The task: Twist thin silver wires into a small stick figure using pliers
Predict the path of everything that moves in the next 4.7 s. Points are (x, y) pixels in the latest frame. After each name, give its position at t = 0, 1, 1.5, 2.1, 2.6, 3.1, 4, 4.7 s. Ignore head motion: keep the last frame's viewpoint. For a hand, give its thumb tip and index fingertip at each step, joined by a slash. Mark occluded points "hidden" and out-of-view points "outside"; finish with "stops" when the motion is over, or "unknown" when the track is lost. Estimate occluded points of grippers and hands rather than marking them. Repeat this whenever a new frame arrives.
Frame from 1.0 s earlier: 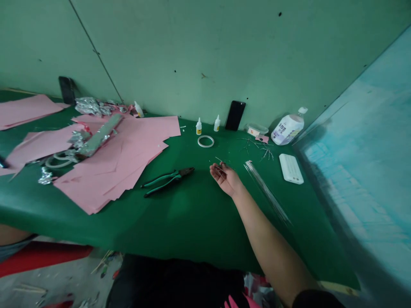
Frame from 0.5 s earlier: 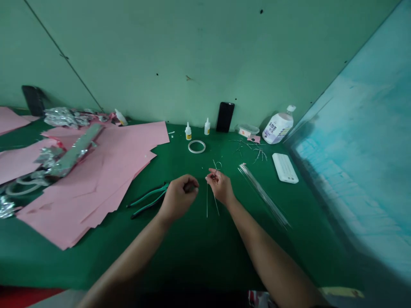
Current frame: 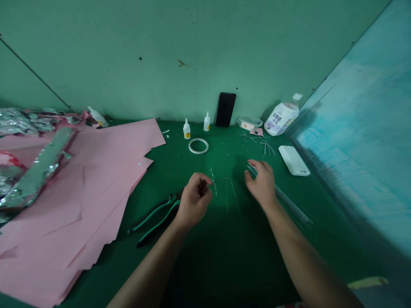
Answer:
thin silver wire: hidden (243, 166) (240, 169) (241, 183) (211, 175) (207, 171) (219, 182) (222, 184)
right hand: (246, 173)/(246, 163) (247, 169)/(243, 170) (243, 169)/(240, 169) (228, 179)/(223, 178) (229, 178)/(227, 179) (232, 177)/(230, 170) (223, 184)/(221, 184) (219, 194)/(210, 185)

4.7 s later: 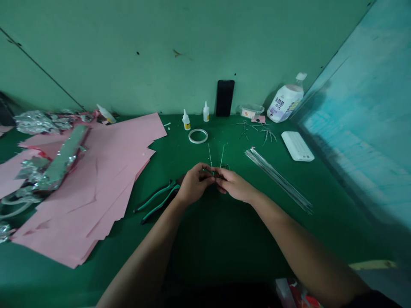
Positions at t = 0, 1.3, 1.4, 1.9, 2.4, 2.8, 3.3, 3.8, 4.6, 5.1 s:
green-handled pliers: (164, 195) (164, 195) (164, 195) (175, 183) (172, 171) (183, 174) (190, 181) stops
thin silver wire: (218, 169) (221, 167) (224, 164) (233, 157) (225, 138) (222, 130) (219, 135) (219, 138) stops
left hand: (216, 179)/(211, 171) (217, 184)/(220, 179) (212, 183)/(212, 177) (175, 195)/(177, 184) (190, 165)/(198, 163) (204, 183)/(211, 186) (215, 186)/(216, 185) (216, 183)/(213, 182) stops
right hand: (214, 179)/(206, 171) (216, 170)/(211, 168) (219, 167)/(215, 168) (230, 157)/(228, 160) (226, 130)/(224, 137) (225, 123)/(222, 125) (220, 131)/(216, 134) (215, 135)/(215, 141) stops

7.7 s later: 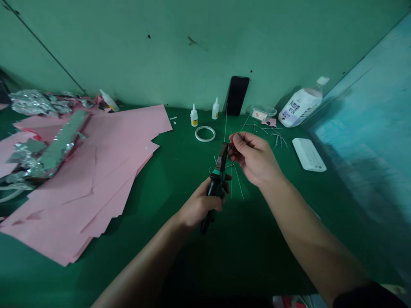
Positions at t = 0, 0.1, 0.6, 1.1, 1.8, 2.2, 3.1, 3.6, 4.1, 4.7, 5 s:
green-handled pliers: (215, 183) (215, 183) (215, 181) (212, 176) (188, 167) (191, 169) (205, 177) (204, 179) (205, 177) stops
thin silver wire: (233, 137) (233, 137) (232, 138) (232, 136) (179, 117) (174, 137) (170, 142) (169, 147) (171, 147) stops
left hand: (222, 208)/(229, 183) (221, 207)/(229, 184) (221, 205)/(230, 180) (216, 192)/(216, 186) unknown
right hand: (230, 136)/(230, 139) (229, 136)/(230, 139) (230, 136)/(228, 140) (229, 137)/(226, 140) (184, 206)/(194, 157) (198, 186)/(198, 165) (199, 197)/(197, 192) (198, 201)/(198, 196) (199, 195)/(198, 190) (211, 192)/(212, 171) (212, 193)/(212, 172)

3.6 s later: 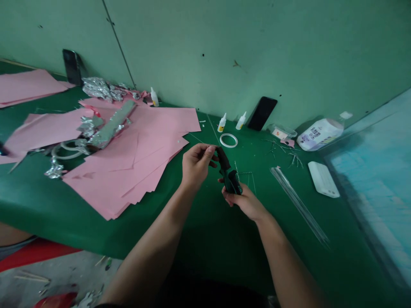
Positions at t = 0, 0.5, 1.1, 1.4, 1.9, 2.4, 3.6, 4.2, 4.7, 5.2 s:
wire stick figure: (244, 175) (244, 175) (244, 175) (244, 175) (244, 175) (244, 175) (244, 175) (244, 175) (244, 175) (246, 164)
green-handled pliers: (229, 175) (230, 175) (230, 172) (230, 172) (228, 174) (230, 172) (203, 186) stops
thin silver wire: (207, 143) (207, 143) (209, 145) (209, 145) (204, 143) (206, 147) (185, 153) (183, 150) stops
left hand: (216, 146)/(215, 150) (216, 145)/(214, 150) (217, 147)/(213, 152) (216, 146)/(213, 152) (215, 146)/(212, 152) (217, 146)/(213, 153) (213, 164)/(205, 155) (202, 163)/(200, 147) (241, 171)/(234, 168) (244, 163)/(240, 164)
right hand: (222, 192)/(221, 189) (223, 188)/(221, 184) (232, 189)/(235, 172) (233, 190)/(235, 172) (228, 192)/(227, 182) (231, 188)/(233, 168) (222, 174)/(218, 170) (224, 158)/(221, 157) (318, 127)/(319, 125) (316, 123)/(315, 120)

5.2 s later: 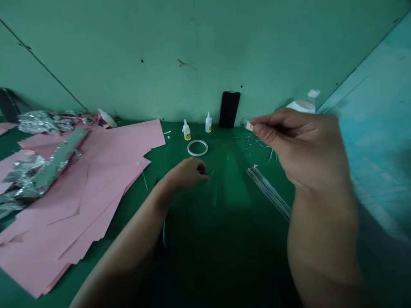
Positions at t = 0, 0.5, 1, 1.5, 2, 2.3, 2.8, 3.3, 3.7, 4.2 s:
wire stick figure: (215, 175) (177, 139) (182, 134) (187, 134) (188, 136) (189, 136) (189, 133) (193, 135) (200, 134) (219, 135)
short silver wire piece: (250, 129) (223, 139) (199, 148) (199, 153) (197, 155) (197, 156) (199, 151) (195, 156) (196, 153) (209, 145)
left hand: (208, 178)/(205, 179) (180, 139)/(175, 144) (174, 132)/(185, 125) (190, 132)/(194, 140) (190, 132)/(194, 138) (192, 132)/(196, 138) (193, 130)/(192, 141) (197, 135)/(200, 144) (199, 133)/(203, 141) (213, 147)/(222, 146)
right hand: (254, 127)/(253, 123) (198, 154)/(202, 145) (195, 153)/(196, 152) (195, 157)/(191, 149) (195, 159)/(186, 154) (192, 160)/(185, 156) (198, 151)/(191, 149) (193, 159)/(191, 160) (193, 156)/(196, 157) (210, 144)/(209, 144)

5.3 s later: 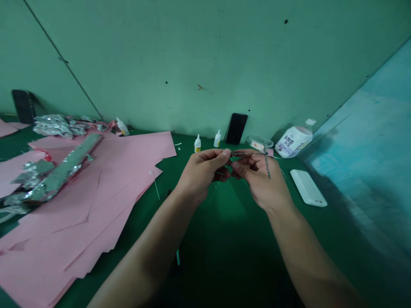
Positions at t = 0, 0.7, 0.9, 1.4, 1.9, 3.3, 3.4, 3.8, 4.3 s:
wire stick figure: (246, 155) (233, 155) (239, 164) (241, 166) (242, 164) (241, 174) (242, 174) stops
short silver wire piece: (231, 160) (220, 149) (225, 152) (237, 160) (235, 156) (248, 163) stops
left hand: (234, 150)/(233, 161) (223, 148)/(223, 152) (234, 157)/(235, 162) (240, 164)/(237, 157) (243, 164)/(236, 154) (238, 174)/(242, 181) (239, 174)/(244, 180) (238, 174)/(244, 181) (239, 177)/(243, 184)
right hand: (230, 162)/(231, 154) (284, 144)/(285, 137) (248, 163)/(247, 151) (245, 163)/(239, 166) (246, 164)/(239, 164) (254, 157)/(249, 161) (254, 156)/(249, 160) (255, 158)/(249, 160) (253, 160)/(250, 164)

